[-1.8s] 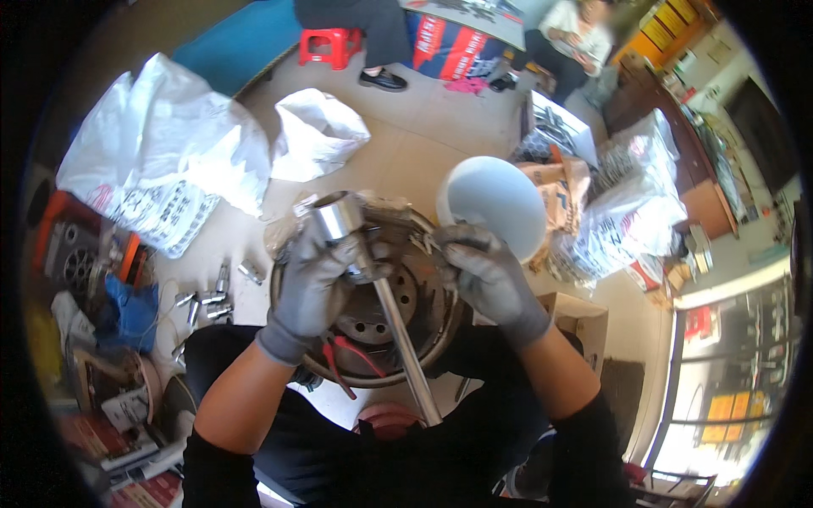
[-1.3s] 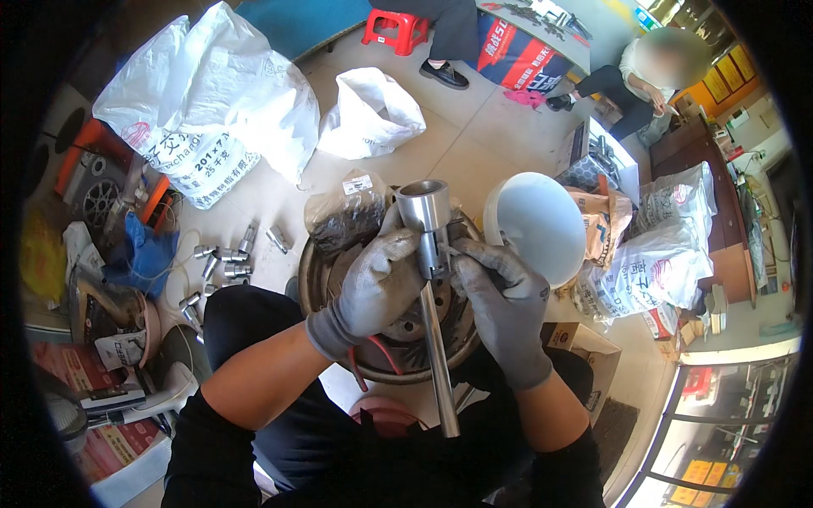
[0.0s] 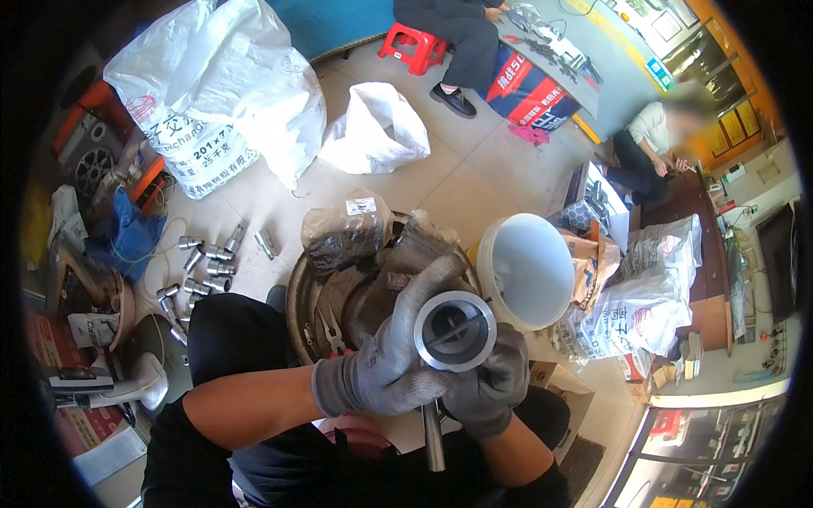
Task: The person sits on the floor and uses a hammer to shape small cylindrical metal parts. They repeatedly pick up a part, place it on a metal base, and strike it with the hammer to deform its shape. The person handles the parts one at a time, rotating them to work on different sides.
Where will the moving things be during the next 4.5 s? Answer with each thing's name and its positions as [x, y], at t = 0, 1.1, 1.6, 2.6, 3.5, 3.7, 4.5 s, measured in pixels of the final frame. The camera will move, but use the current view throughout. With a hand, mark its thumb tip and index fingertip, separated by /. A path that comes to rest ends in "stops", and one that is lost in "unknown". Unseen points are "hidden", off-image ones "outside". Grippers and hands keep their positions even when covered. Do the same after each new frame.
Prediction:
stepped steel cylinder: [453, 331] [443, 289] [406, 266] [403, 240] [415, 248] [412, 274] [400, 321]
steel-handled hammer: [432, 422] [432, 422] [432, 422] [421, 344] [467, 331] [502, 348] [472, 404]
thin metal pin: [453, 330] [445, 274] hidden hidden hidden [413, 272] [401, 326]
left hand: [451, 380]/[437, 263] [461, 347]/[444, 253] [417, 308]/[420, 264] [388, 206]/[419, 235] [390, 220]/[411, 214] [410, 320]/[395, 209] [380, 278]/[430, 275]
right hand: [438, 352]/[456, 336] [447, 361]/[446, 330] [433, 359]/[410, 319] [421, 353]/[394, 358] [451, 401]/[460, 379] [463, 396]/[450, 378] [445, 408]/[449, 405]

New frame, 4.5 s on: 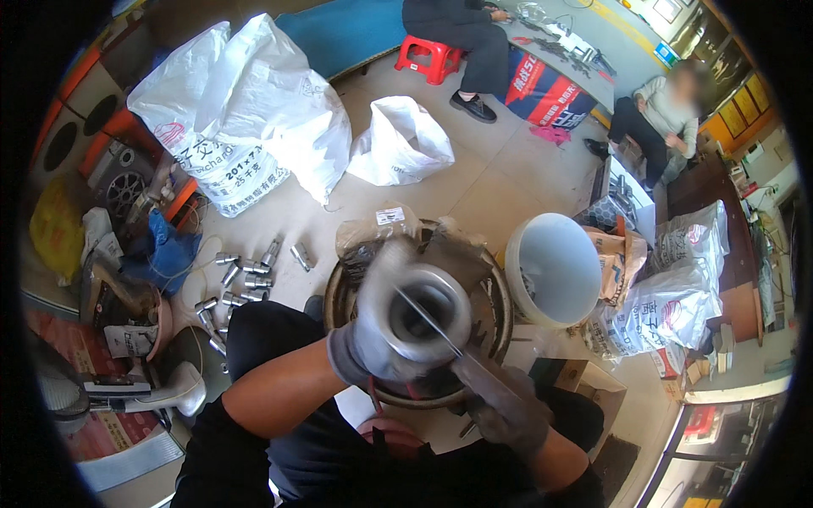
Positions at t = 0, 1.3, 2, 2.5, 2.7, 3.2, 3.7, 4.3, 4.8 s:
stepped steel cylinder: [426, 315] [441, 279] [431, 279] [429, 284] [428, 281] [443, 277] [446, 284] [457, 299] [469, 361]
steel-handled hammer: [498, 396] [535, 313] [474, 367] stops
thin metal pin: [427, 320] hidden hidden hidden hidden hidden hidden hidden [469, 361]
thin metal pin: hidden hidden hidden hidden hidden [504, 290] [480, 312] [488, 321] hidden
left hand: [406, 277]/[452, 274] [415, 244]/[452, 263] [406, 241]/[446, 273] [406, 242]/[443, 272] [404, 240]/[443, 270] [411, 239]/[462, 267] [410, 245]/[468, 265] [422, 256]/[472, 278] [445, 364]/[478, 319]
right hand: [473, 400]/[476, 397] [512, 342]/[507, 307] [486, 323]/[489, 302] [488, 296]/[491, 279] [493, 295]/[494, 282] [507, 320]/[498, 281] [499, 325]/[481, 302] [506, 328]/[490, 314] [483, 378]/[491, 359]

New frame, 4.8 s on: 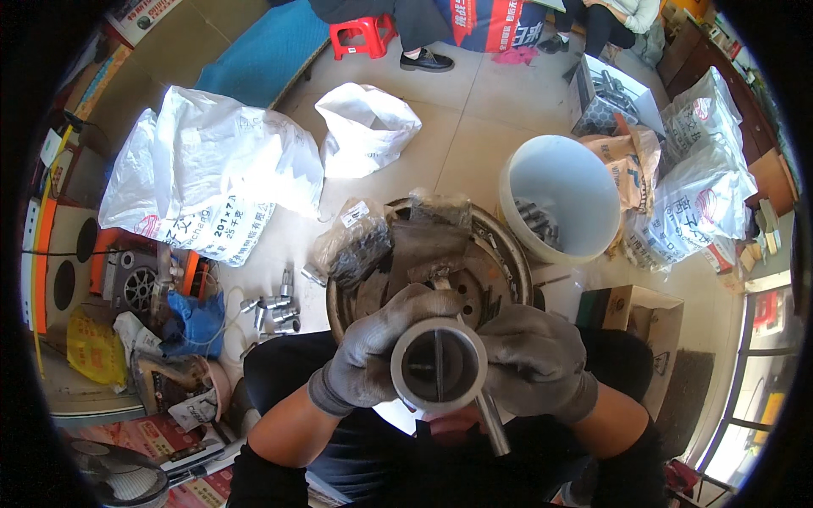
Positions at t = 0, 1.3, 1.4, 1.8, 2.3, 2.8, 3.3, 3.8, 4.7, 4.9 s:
stepped steel cylinder: [438, 364] [445, 330] [442, 312] [439, 311] [399, 383] [392, 385] [399, 263] [408, 267] [413, 356] [414, 373]
steel-handled hammer: [485, 406] [485, 406] [485, 406] [485, 406] [462, 341] [471, 332] [486, 384] [494, 363] [574, 321] [535, 316]
thin metal pin: [438, 364] [453, 320] [452, 288] [446, 292] [401, 381] [395, 385] hidden hidden [414, 354] [415, 373]
thin metal pin: hidden [417, 372] [404, 319] hidden hidden hidden hidden hidden hidden hidden
left hand: [396, 382]/[449, 306] [371, 294]/[441, 290] [441, 366]/[440, 280] [460, 365]/[455, 289] [416, 392]/[396, 331] [403, 392]/[389, 338] [413, 286]/[388, 239] [421, 286]/[387, 233] [437, 387]/[415, 305] [434, 383]/[428, 326]
right hand: [468, 375]/[470, 352] [460, 369]/[463, 346] [458, 354]/[459, 336] [460, 354]/[462, 337] [459, 359]/[480, 333] [463, 348]/[457, 352] [488, 403]/[487, 378] [493, 368]/[503, 335] [481, 391]/[471, 342] [459, 406]/[445, 358]

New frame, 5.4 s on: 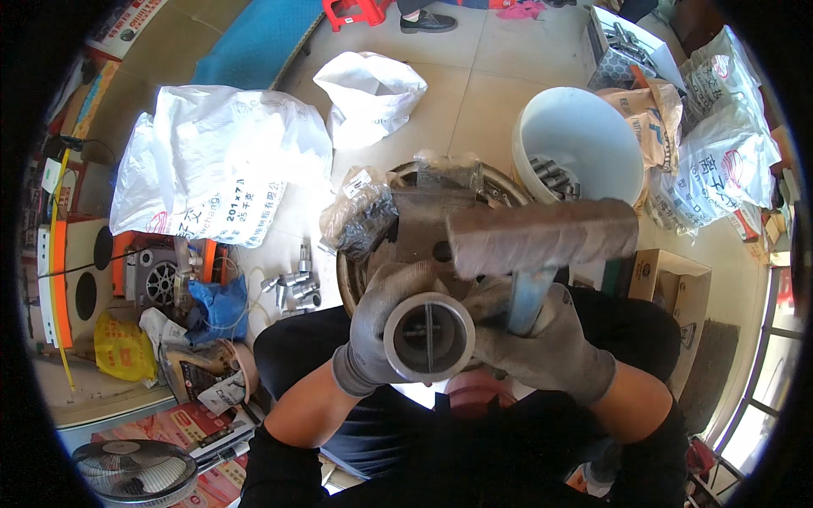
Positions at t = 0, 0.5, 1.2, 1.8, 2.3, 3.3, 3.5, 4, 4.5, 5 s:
stepped steel cylinder: [429, 337] [434, 338] [433, 321] [462, 422] [406, 367] [411, 405] [438, 399] [464, 402] [461, 381] [451, 350]
steel-handled hammer: [535, 267] [546, 355] [565, 294] outside [591, 479] [576, 469] [596, 434] [536, 473] [563, 411] [538, 361]
thin metal pin: [429, 335] [441, 332] [433, 320] [462, 422] [405, 365] [411, 405] [438, 399] [469, 401] hidden hidden
left hand: [461, 361]/[441, 280] [464, 374]/[440, 275] [470, 363]/[441, 259] [462, 433]/[404, 340] [437, 420]/[377, 306] [452, 419]/[406, 340] [463, 436]/[407, 335] [465, 434]/[431, 341] [476, 432]/[417, 331] [465, 391]/[423, 302]
right hand: [463, 347]/[449, 318] [464, 380]/[449, 335] [463, 356]/[449, 303] [445, 463]/[464, 433] [538, 490]/[522, 458] [517, 471]/[500, 451] [489, 457]/[500, 422] [451, 460]/[430, 449] [470, 424]/[456, 392] [478, 386]/[463, 334]

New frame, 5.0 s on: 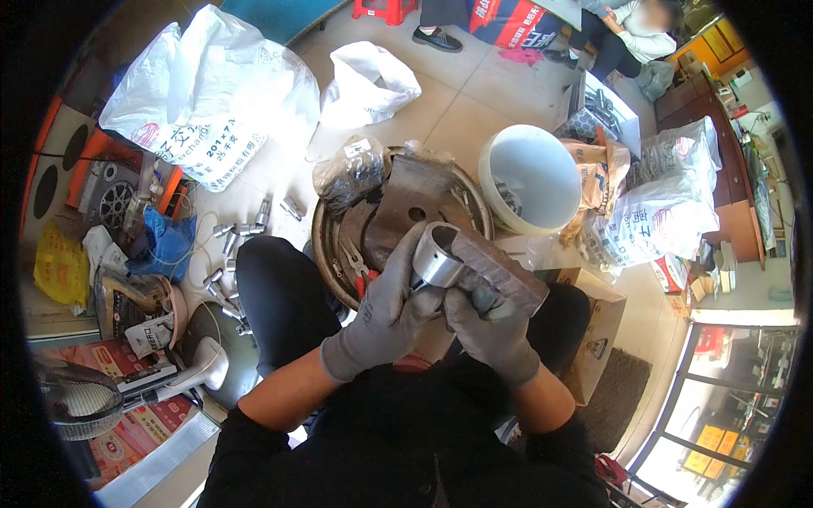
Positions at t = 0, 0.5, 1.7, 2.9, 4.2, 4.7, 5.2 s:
stepped steel cylinder: [438, 258] [369, 235] [316, 254] [322, 267] [378, 300] [374, 343] [404, 372]
steel-handled hammer: [495, 277] [485, 263] [426, 267] [404, 233] stops
thin metal pin: hidden hidden hidden hidden hidden [374, 341] [404, 373]
thin metal pin: hidden hidden hidden hidden [406, 319] [424, 345] hidden
left hand: [443, 292]/[425, 221] [354, 248]/[376, 224] [300, 249]/[324, 248] [312, 262]/[325, 258] [329, 285]/[414, 279] [384, 372]/[412, 313] [410, 401]/[439, 340]
right hand: [453, 289]/[454, 241] [469, 257]/[463, 249] [411, 211]/[427, 206] [398, 301]/[402, 291] [425, 332]/[433, 317] [445, 352]/[446, 342] [454, 346]/[449, 339]

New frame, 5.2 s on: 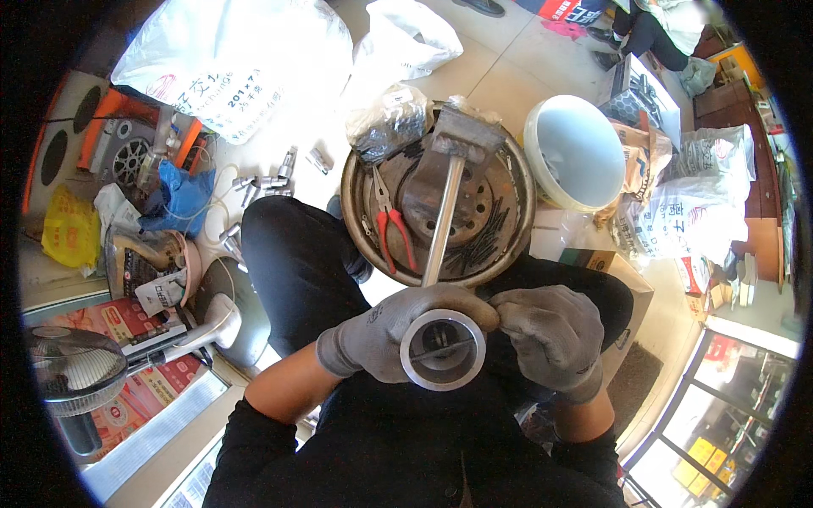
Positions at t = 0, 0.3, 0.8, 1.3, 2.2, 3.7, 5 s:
stepped steel cylinder: [442, 349] [449, 343] [349, 303] [403, 329] [400, 326] [406, 310] [445, 325]
steel-handled hammer: [451, 190] [451, 190] [448, 198] [523, 249] [535, 250] [488, 240] [502, 246]
thin metal pin: [442, 351] [449, 343] [347, 303] [403, 330] [398, 326] [406, 310] [452, 330]
left hand: [446, 383]/[485, 316] [450, 383]/[488, 309] [393, 345]/[382, 265] [423, 352]/[434, 295] [438, 342]/[417, 306] [439, 330]/[433, 272] [455, 330]/[453, 281]
right hand: [500, 325]/[500, 317] [496, 324]/[495, 307] [425, 242]/[433, 245] [531, 283]/[515, 266] [524, 270]/[510, 278] [445, 308]/[450, 290] [457, 300]/[459, 285]

